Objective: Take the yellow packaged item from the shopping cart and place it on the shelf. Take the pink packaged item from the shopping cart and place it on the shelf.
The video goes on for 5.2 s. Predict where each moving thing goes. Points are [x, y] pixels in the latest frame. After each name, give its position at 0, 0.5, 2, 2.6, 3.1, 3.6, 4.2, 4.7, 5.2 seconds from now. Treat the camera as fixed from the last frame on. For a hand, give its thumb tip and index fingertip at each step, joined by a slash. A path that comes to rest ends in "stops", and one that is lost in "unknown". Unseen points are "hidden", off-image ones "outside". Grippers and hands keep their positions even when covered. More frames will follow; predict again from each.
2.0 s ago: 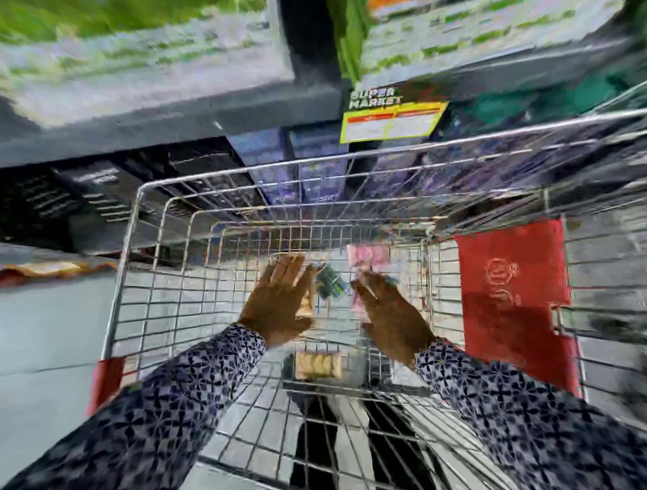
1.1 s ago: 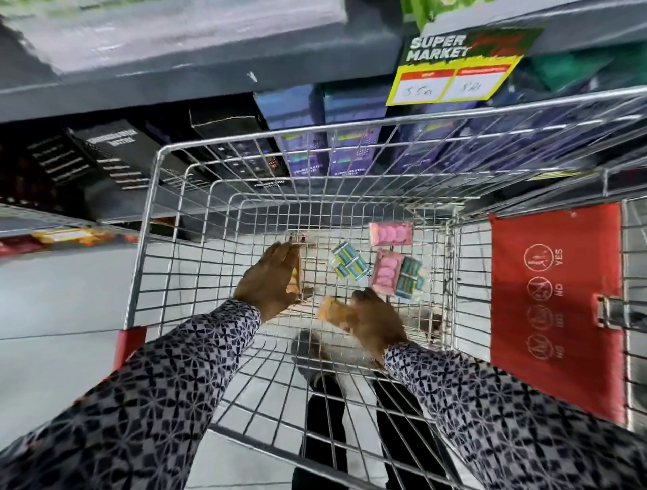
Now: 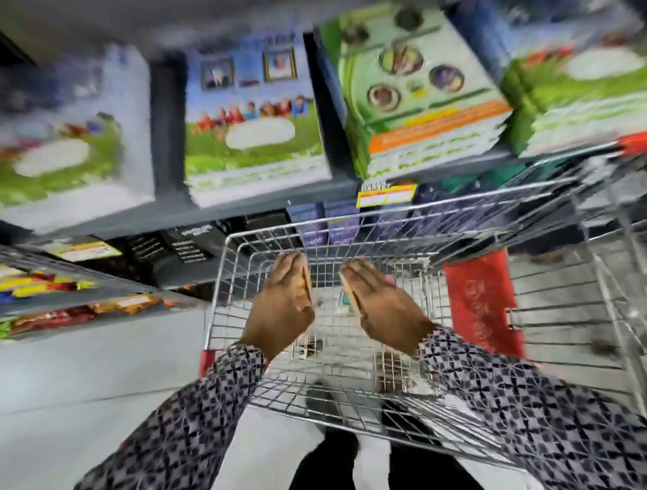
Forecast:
yellow eraser pack: [303, 286] hidden hidden outside stops
yellow eraser pack: [351, 293] hidden hidden outside stops
pink eraser pack: [376, 308] [376, 308] [376, 308] [376, 308] [376, 308] [375, 328] [354, 314] [334, 301] [168, 34]
pink eraser pack: [378, 280] [378, 280] [378, 280] [378, 280] [378, 280] [378, 280] [361, 291] [364, 295] [335, 4]

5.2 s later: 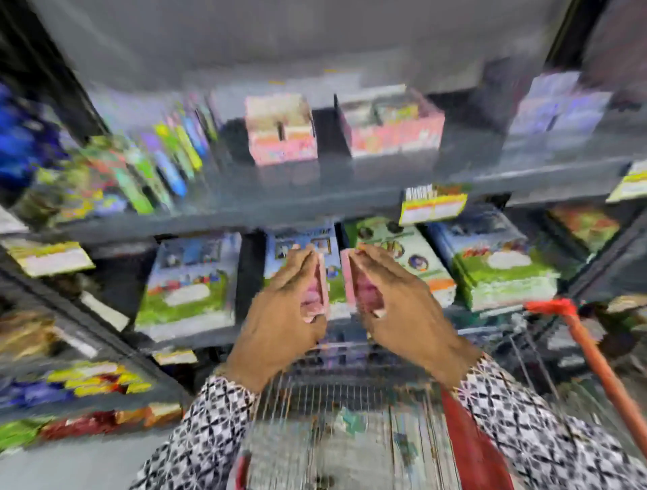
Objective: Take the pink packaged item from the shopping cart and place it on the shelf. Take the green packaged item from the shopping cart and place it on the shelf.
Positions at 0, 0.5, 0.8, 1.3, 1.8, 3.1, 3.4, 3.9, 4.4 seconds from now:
pink eraser pack: [314, 290] [274, 113] [265, 116] [263, 114] stops
pink eraser pack: [359, 283] [297, 110] [293, 110] [291, 108] stops
green eraser pack: [350, 421] [350, 421] [350, 421] [350, 421] [350, 421] [350, 421] [364, 419] [365, 350] [368, 100]
green eraser pack: [405, 449] [405, 449] [405, 449] [405, 449] [405, 449] [405, 449] [394, 434] [408, 369] [449, 116]
left hand: [321, 314]/[310, 251] [277, 142]/[280, 118] [273, 137]/[271, 106] [267, 129]/[266, 94] [303, 214]/[264, 158] [359, 439]/[360, 408] [354, 438]/[356, 412] [362, 358]/[346, 327] [379, 125]/[362, 82]
right hand: [365, 311]/[356, 250] [299, 130]/[296, 119] [308, 126]/[288, 112] [303, 122]/[288, 115] [332, 194]/[347, 130] [400, 454]/[408, 427] [405, 449]/[402, 422] [426, 397]/[413, 348] [441, 149]/[444, 100]

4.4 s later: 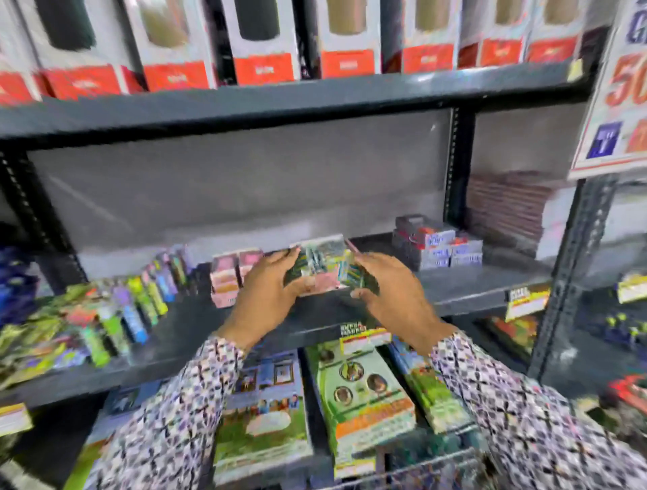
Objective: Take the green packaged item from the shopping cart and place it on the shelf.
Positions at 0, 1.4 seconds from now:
green eraser pack: [297, 269] [311, 262]
green eraser pack: [358, 276] [335, 261]
left hand: [309, 283]/[296, 252] [310, 265]/[310, 272]
right hand: [359, 297]/[356, 263] [348, 263]/[342, 270]

